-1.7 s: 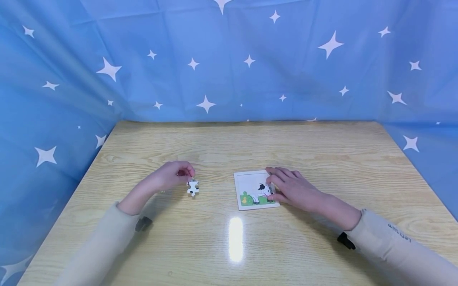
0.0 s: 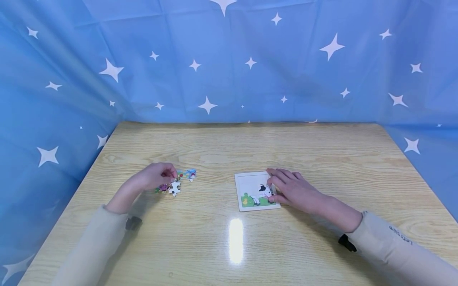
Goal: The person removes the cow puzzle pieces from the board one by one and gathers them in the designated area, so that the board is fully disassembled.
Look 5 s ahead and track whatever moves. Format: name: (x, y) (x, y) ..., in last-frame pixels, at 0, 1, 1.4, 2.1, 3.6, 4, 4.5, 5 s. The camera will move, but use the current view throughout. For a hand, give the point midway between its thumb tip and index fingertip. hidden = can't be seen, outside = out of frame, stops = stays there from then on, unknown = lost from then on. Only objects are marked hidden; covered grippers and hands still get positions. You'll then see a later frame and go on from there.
left hand: (178, 181) (179, 180) (179, 178) (189, 179) (235, 188) (244, 189) (255, 191) (263, 191)

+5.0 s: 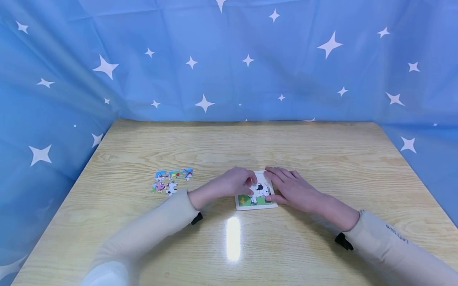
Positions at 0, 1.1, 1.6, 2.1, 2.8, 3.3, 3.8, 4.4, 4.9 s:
cow puzzle piece with large black patch: (263, 189) (263, 189) (262, 189) (263, 189) (258, 185) (246, 186) (237, 186) (223, 186) (212, 186)
left hand: (260, 190) (264, 190) (263, 190) (266, 186) (262, 182) (250, 181) (239, 183) (226, 182) (215, 182)

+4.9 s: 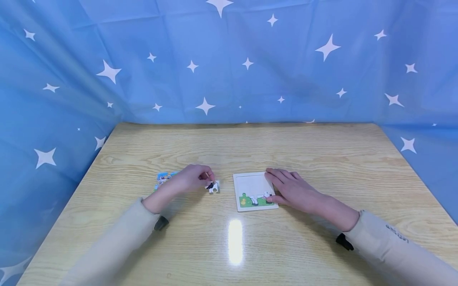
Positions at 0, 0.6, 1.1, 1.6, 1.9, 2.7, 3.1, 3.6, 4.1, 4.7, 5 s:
cow puzzle piece with large black patch: (213, 187) (202, 188) (193, 187) (187, 188) stops
left hand: (216, 183) (205, 185) (197, 185) (191, 185) (189, 185) (189, 185) (188, 185) (191, 184) (200, 185) (214, 191) (220, 193)

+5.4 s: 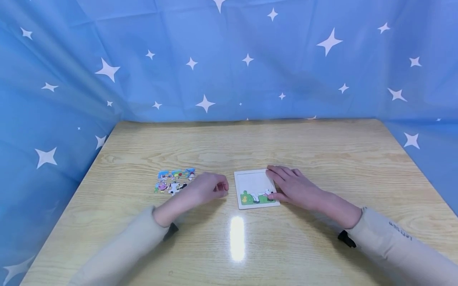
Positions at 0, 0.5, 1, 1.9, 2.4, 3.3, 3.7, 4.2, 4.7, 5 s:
green puzzle piece with yellow chick: (246, 198) (246, 198) (246, 198) (247, 199) (247, 198) (248, 201) (247, 199) (239, 195) (226, 196) (218, 197)
left hand: (231, 194) (243, 196) (251, 199) (252, 201) (251, 202) (253, 200) (251, 195) (243, 191) (229, 191) (223, 192)

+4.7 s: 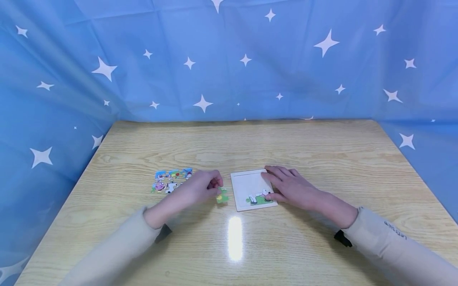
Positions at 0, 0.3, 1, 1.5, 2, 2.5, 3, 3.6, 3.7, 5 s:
green puzzle piece with yellow chick: (223, 196) (215, 197) (199, 201) (187, 201) (177, 203) (167, 202) (159, 202) (154, 203) stops
left hand: (226, 191) (220, 192) (205, 194) (192, 195) (182, 198) (173, 195) (165, 196) (161, 195) stops

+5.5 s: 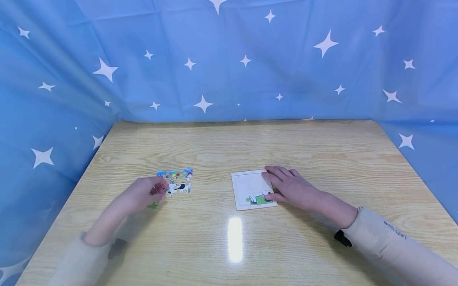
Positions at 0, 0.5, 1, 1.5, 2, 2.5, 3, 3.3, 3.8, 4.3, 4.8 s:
left hand: (171, 194) (183, 197) (196, 201) (211, 201) (225, 199) (240, 196) (248, 201) (253, 202) (256, 202) stops

